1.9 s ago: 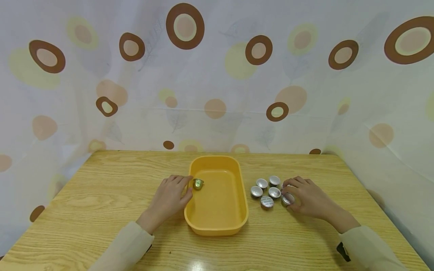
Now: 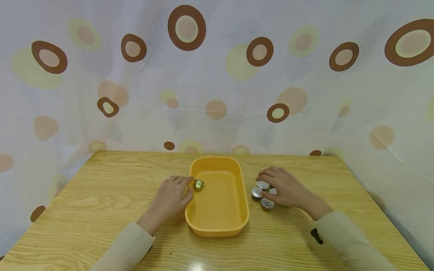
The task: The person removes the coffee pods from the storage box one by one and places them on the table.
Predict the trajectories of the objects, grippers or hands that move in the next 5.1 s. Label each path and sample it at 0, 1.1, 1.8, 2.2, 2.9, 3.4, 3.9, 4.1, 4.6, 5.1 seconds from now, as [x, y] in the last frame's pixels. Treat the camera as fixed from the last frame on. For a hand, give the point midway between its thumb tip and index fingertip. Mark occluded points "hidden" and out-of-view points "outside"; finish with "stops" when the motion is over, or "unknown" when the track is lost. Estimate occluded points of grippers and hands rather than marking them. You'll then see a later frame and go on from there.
right hand: [262, 186] [234, 182] [221, 183] [214, 184] [209, 183] [207, 183] [208, 184] stops

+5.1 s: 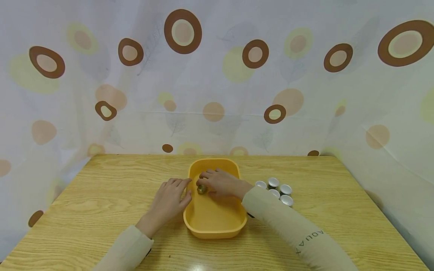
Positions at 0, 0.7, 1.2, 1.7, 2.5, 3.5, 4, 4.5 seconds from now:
green coffee pod with silver foil lid: [201, 189] [203, 190] [205, 190] [207, 190] [216, 186] [230, 180] [241, 178] [253, 185]
right hand: [209, 187] [209, 188] [211, 189] [212, 187] [218, 186] [230, 181] [240, 178] [251, 183]

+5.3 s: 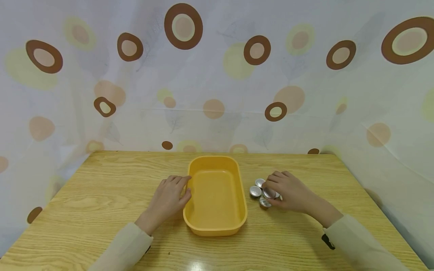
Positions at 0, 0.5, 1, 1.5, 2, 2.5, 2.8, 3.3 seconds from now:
green coffee pod with silver foil lid: [269, 193] [278, 199] [280, 203] [279, 206] stops
right hand: [267, 192] [276, 198] [279, 202] [279, 205] stops

